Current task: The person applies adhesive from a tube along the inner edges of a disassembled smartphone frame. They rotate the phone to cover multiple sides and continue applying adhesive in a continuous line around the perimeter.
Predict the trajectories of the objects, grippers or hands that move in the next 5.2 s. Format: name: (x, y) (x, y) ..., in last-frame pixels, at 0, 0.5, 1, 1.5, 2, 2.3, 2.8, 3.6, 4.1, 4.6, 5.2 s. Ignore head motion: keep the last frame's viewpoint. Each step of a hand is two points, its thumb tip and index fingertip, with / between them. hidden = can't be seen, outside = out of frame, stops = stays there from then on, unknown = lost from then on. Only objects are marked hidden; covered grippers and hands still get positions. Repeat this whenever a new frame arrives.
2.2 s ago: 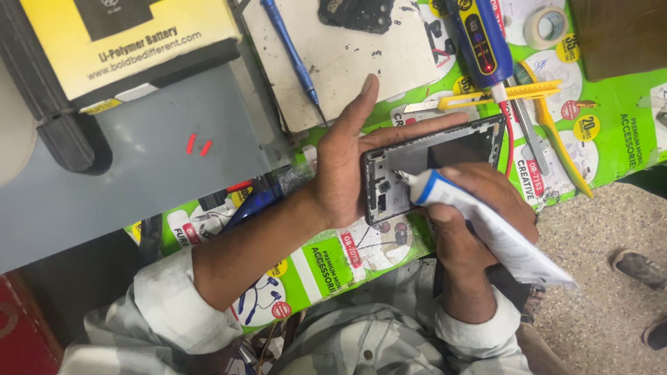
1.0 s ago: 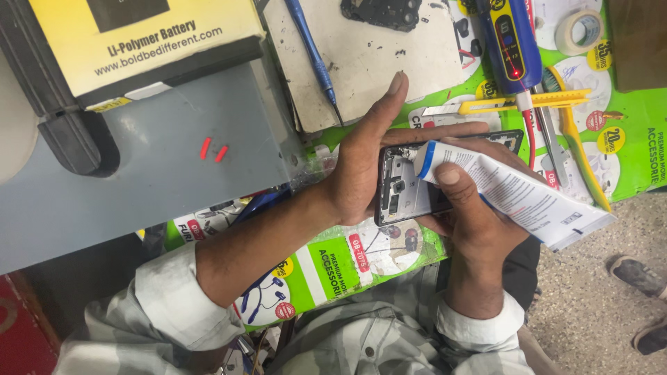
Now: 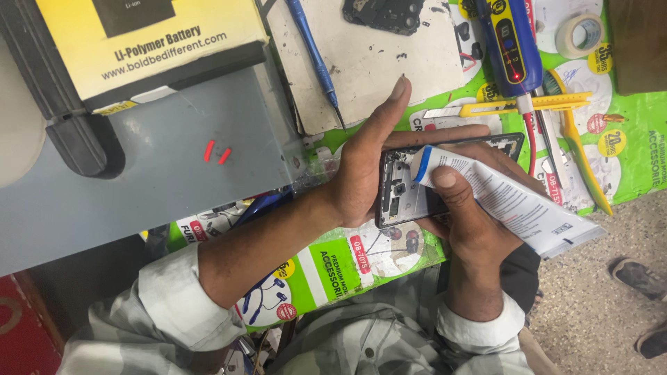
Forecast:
left hand: (394, 82)/(483, 118) (394, 83)/(485, 128) (391, 79)/(479, 112) (393, 78)/(476, 117) (393, 79)/(473, 113) (391, 85)/(473, 108) (390, 85)/(474, 110) (395, 76)/(477, 118) (395, 78)/(485, 124) (404, 73)/(500, 136) (409, 70)/(508, 135)

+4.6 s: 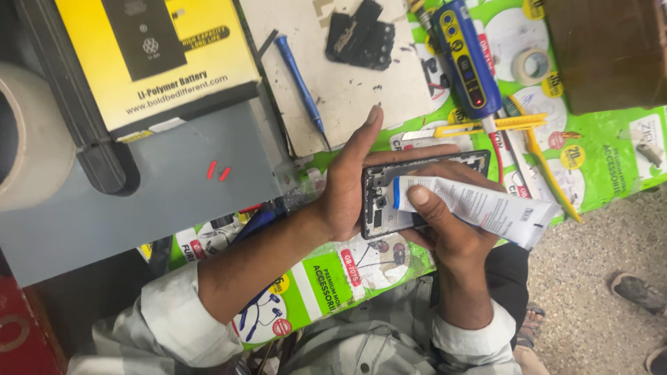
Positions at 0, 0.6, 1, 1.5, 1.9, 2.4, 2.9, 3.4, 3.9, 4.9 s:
right hand: (416, 193)/(420, 176) (419, 196)/(422, 177) (417, 197)/(419, 180) (416, 202)/(419, 183) (415, 204)/(416, 189) (418, 204)/(418, 188) (416, 207)/(416, 191) (415, 209)/(415, 192) (416, 211)/(415, 193) (412, 214)/(411, 197)

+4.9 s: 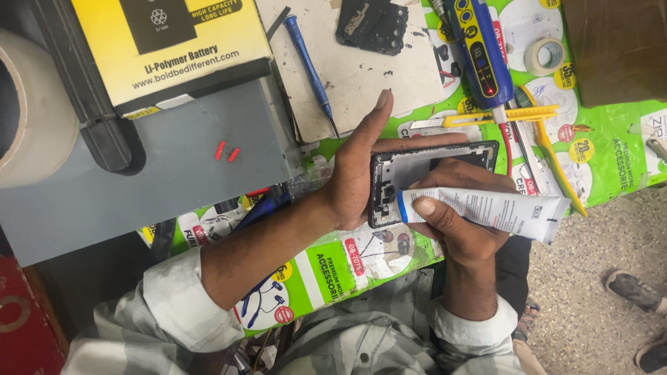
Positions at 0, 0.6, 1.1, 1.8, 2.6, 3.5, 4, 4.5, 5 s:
white adhesive tube with blue band: (480, 210) (476, 213) (475, 215) (473, 213) (476, 219) (475, 220) (475, 219) (488, 219) outside
right hand: (421, 204)/(420, 187) (420, 210)/(417, 192) (420, 211)/(416, 193) (415, 214)/(414, 196) (414, 222)/(415, 200) (415, 224)/(414, 202) (412, 223)/(413, 201) (433, 236)/(427, 210) (660, 246)/outside

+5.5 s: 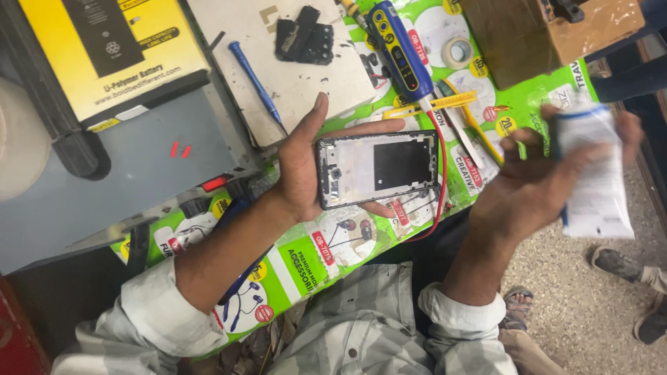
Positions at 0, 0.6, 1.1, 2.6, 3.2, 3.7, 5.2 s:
disassembled smartphone frame: (377, 168) (373, 148) (390, 135) (365, 171) (366, 162) (362, 160) (363, 166)
white adhesive tube with blue band: (592, 172) (612, 172) (485, 186) (598, 197) (467, 186) (465, 179) (463, 172)
left hand: (318, 91)/(404, 130) (288, 72)/(393, 101) (309, 130)/(366, 81) (325, 119)/(402, 131) (350, 146)/(401, 127) (360, 144)/(398, 114) (353, 128)/(397, 122)
right hand: (595, 155)/(616, 132) (615, 150)/(638, 129) (431, 171)/(497, 142) (616, 202)/(602, 142) (447, 160)/(461, 138) (438, 150)/(451, 129) (440, 140)/(443, 120)

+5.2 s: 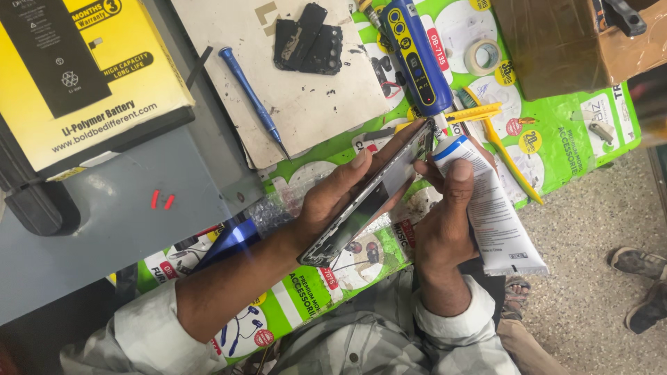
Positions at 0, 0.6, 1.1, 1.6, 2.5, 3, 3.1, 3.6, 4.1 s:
white adhesive tube with blue band: (490, 205) (488, 206) (487, 207) (481, 208) (474, 211) (478, 210) (478, 212) (472, 215) (469, 218)
left hand: (362, 154)/(412, 138) (358, 138)/(420, 135) (356, 137)/(418, 135) (357, 136)/(418, 129) (358, 133)/(418, 123) (356, 141)/(418, 131) (364, 130)/(422, 127) (357, 133)/(424, 128) (356, 137)/(421, 125)
right hand: (464, 167)/(468, 138) (465, 168)/(461, 138) (462, 169)/(457, 141) (456, 171)/(448, 146) (447, 173)/(433, 154) (452, 173)/(442, 148) (451, 173)/(439, 152) (445, 175)/(430, 158) (441, 180)/(427, 161)

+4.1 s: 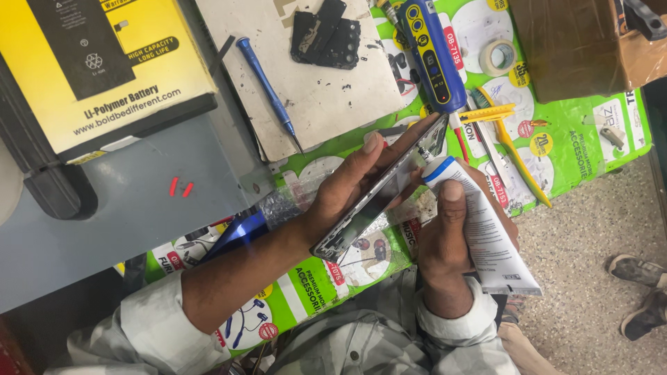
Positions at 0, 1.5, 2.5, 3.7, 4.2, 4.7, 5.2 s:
white adhesive tube with blue band: (482, 223) (472, 230) (457, 245) (446, 259) (457, 251) (443, 264) (443, 261)
left hand: (373, 137)/(436, 128) (370, 135)/(437, 130) (370, 133)/(432, 133) (364, 132)/(430, 129) (367, 142)/(428, 141) (363, 129)/(431, 127) (363, 124)/(436, 125)
right hand: (455, 184)/(440, 164) (442, 194)/(432, 171) (425, 201)/(424, 180) (410, 216)/(417, 197) (423, 207)/(423, 187) (406, 224)/(411, 202) (405, 219)/(408, 197)

